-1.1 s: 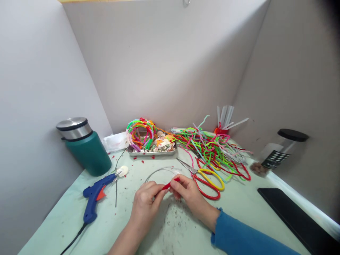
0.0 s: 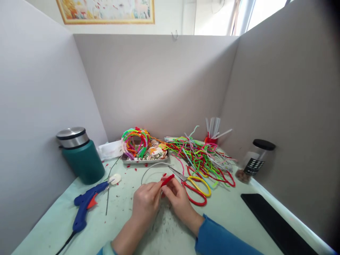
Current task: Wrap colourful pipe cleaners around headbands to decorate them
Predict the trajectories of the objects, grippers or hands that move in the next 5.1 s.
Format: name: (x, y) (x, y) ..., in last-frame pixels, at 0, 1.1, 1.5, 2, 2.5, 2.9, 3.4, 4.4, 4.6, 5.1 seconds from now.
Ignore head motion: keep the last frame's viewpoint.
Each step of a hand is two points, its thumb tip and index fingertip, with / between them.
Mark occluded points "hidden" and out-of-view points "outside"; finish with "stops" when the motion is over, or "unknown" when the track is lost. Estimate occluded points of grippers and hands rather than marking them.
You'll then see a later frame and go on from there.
red pipe cleaner: (167, 181) (165, 185) (165, 186) (164, 187) (163, 189) (163, 187) stops
left hand: (161, 188)/(166, 184) (162, 190)/(163, 195) (165, 190)/(167, 200) (167, 194)/(168, 191) (167, 192)/(165, 192) (162, 189)/(164, 195) (160, 190)/(163, 195) (161, 188)/(162, 192) (160, 188)/(162, 192) (160, 189)/(164, 190)
right hand: (164, 186)/(163, 181) (165, 183)/(162, 182) (166, 182)/(161, 183) (166, 183)/(161, 184) (167, 182)/(163, 183) (166, 180)/(164, 184) (166, 181)/(166, 189) stops

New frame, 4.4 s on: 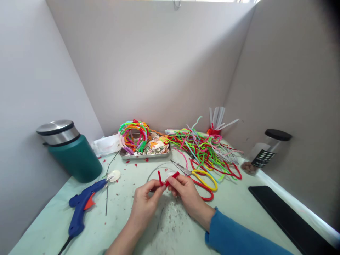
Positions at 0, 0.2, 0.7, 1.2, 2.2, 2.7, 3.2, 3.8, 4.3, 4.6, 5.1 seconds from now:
left hand: (164, 186)/(166, 190) (164, 186)/(166, 190) (163, 187)/(168, 187) (162, 182)/(166, 187) (165, 189)/(166, 190) (162, 190)/(165, 189) (162, 189)/(166, 186) (162, 186)/(161, 182) (162, 187)/(165, 184) (162, 187)/(164, 185) (163, 187)/(167, 182)

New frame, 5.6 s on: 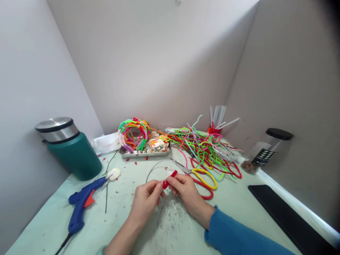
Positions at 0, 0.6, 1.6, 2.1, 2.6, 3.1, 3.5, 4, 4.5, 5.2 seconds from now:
left hand: (164, 182)/(165, 194) (167, 188)/(168, 190) (163, 189)/(166, 187) (163, 187)/(165, 181) (162, 183)/(158, 177) (162, 183)/(157, 170) (162, 184)/(162, 180) (162, 184)/(163, 180) (162, 184)/(165, 182) (165, 182)/(166, 192)

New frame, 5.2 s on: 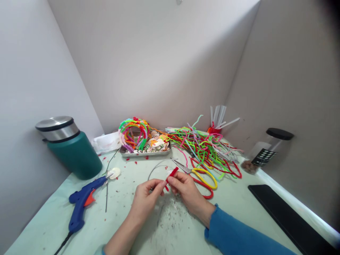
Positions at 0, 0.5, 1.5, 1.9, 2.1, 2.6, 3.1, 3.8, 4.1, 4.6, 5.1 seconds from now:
left hand: (165, 182)/(166, 191) (165, 185)/(166, 186) (163, 186)/(166, 185) (162, 184)/(163, 177) (162, 183)/(159, 172) (161, 183)/(158, 171) (163, 182)/(164, 180) (162, 184)/(165, 182) (161, 179)/(163, 178) (164, 181)/(166, 187) (166, 185)/(168, 183)

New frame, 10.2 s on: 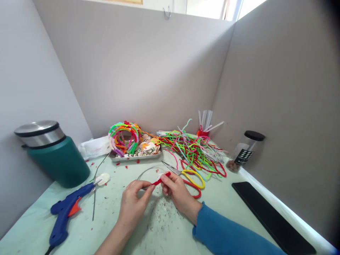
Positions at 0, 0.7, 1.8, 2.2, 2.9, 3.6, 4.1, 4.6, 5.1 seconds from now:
thin silver headband: (143, 172) (137, 169) (137, 171) (134, 171) (135, 172) (129, 173) (126, 190) (141, 188) (149, 189)
red pipe cleaner: (160, 181) (158, 183) (159, 189) (156, 192) (155, 195) (143, 213) (149, 201) (158, 200) (166, 203)
scissors with red and yellow handles: (186, 178) (186, 178) (178, 173) (187, 149) (168, 177) (181, 161) (179, 164) (172, 171) (164, 174)
left hand: (153, 185)/(153, 187) (151, 189)/(153, 190) (133, 187)/(135, 174) (129, 188)/(131, 174) (129, 188)/(130, 171) (126, 180)/(129, 173) (127, 173)/(130, 169) (133, 180)/(139, 173) (135, 182)/(142, 174)
right hand: (162, 176)/(163, 182) (163, 178)/(162, 173) (183, 176)/(174, 167) (189, 152)/(181, 143) (165, 174)/(158, 171) (177, 165)/(175, 155) (179, 156)/(168, 156) (168, 165)/(163, 171) (160, 168)/(158, 169)

